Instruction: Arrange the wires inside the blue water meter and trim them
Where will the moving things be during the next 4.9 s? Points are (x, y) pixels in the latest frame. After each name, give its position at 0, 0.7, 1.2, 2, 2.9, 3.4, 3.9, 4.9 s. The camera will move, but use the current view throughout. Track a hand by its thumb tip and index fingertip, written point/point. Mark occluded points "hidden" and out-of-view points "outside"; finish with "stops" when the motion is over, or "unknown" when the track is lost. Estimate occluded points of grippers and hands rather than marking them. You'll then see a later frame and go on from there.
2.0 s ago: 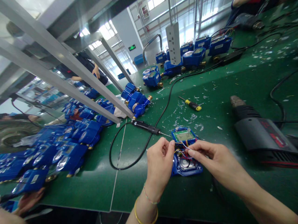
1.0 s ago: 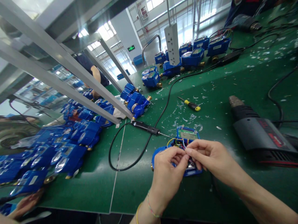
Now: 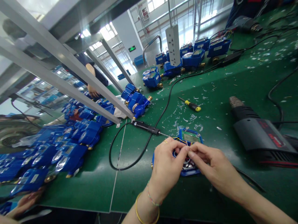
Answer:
left hand: (186, 147)/(189, 153) (183, 145)/(181, 152) (182, 143)/(180, 152) (184, 152)/(187, 157) (184, 154)/(189, 158) (184, 155)/(188, 158) (182, 154)/(186, 158) (182, 159)/(184, 161)
right hand: (186, 153)/(189, 162) (185, 148)/(180, 147) (186, 148)/(182, 149) (191, 151)/(186, 155) (192, 151)/(187, 155) (191, 150)/(186, 155) (190, 152)/(187, 155) (195, 154)/(188, 153)

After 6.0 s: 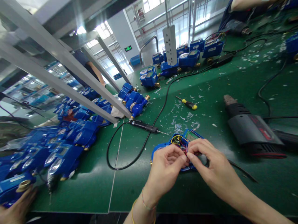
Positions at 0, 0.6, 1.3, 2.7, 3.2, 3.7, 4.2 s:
left hand: (189, 157)/(186, 160) (179, 147)/(181, 153) (191, 152)/(198, 151) (189, 147)/(192, 147) (186, 151)/(191, 153) (178, 143)/(178, 143) (171, 144)/(175, 147)
right hand: (189, 153)/(190, 160) (195, 154)/(197, 161) (194, 151)/(198, 158) (195, 146)/(195, 152) (194, 146)/(193, 154) (196, 152)/(197, 159) (190, 151)/(191, 157)

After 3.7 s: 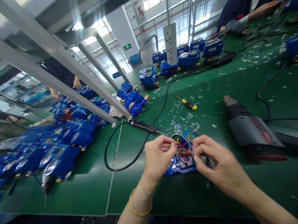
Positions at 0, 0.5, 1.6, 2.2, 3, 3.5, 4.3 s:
left hand: (178, 144)/(178, 144) (171, 146)/(175, 149) (186, 146)/(187, 153) (184, 146)/(184, 155) (174, 142)/(178, 140) (189, 148)/(190, 151) (202, 162)/(200, 164)
right hand: (197, 155)/(197, 162) (191, 154)/(192, 159) (190, 147)/(187, 150) (212, 122)/(216, 127) (202, 154)/(197, 152) (206, 156)/(202, 160) (201, 157)/(200, 163)

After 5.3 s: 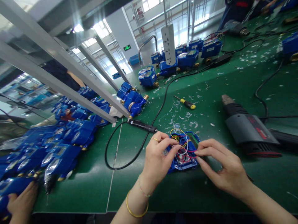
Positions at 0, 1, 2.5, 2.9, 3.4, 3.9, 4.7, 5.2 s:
open blue water meter with coloured wires: (181, 154) (178, 157) (177, 159) (176, 159) (175, 159) (177, 160) stops
left hand: (178, 145)/(179, 145) (180, 149)/(182, 149) (180, 146)/(180, 150) (171, 141)/(171, 145) (145, 139)/(141, 146) (183, 143)/(186, 143) (168, 127)/(168, 133) (183, 133)/(183, 136)
right hand: (199, 156)/(198, 157) (189, 155)/(195, 163) (185, 147)/(184, 151) (186, 146)/(185, 153) (187, 148)/(187, 151) (187, 148)/(186, 150) (188, 146)/(189, 151) (194, 144)/(198, 151)

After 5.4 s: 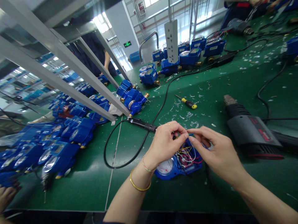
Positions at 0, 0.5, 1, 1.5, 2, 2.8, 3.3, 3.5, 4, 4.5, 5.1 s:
open blue water meter with coloured wires: (179, 159) (178, 154) (179, 156) (179, 156) (182, 156) (178, 154) (176, 154) (173, 152) (176, 146) (178, 152) (180, 160)
left hand: (187, 135)/(187, 139) (178, 128)/(177, 133) (180, 132)/(180, 137) (176, 131)/(174, 139) (171, 134)/(174, 140) (176, 135)/(178, 129) (169, 134)/(168, 136) (172, 125)/(171, 132) (174, 131)/(171, 136) (170, 138)/(168, 146) (171, 152)/(170, 160)
right hand: (193, 138)/(189, 135) (196, 137)/(197, 140) (183, 139)/(180, 138) (190, 151)/(184, 141) (203, 143)/(205, 136) (182, 138)/(174, 126) (185, 141)/(182, 128) (181, 146)/(172, 137) (191, 127)/(192, 122) (180, 116)/(176, 115) (178, 130)/(177, 130)

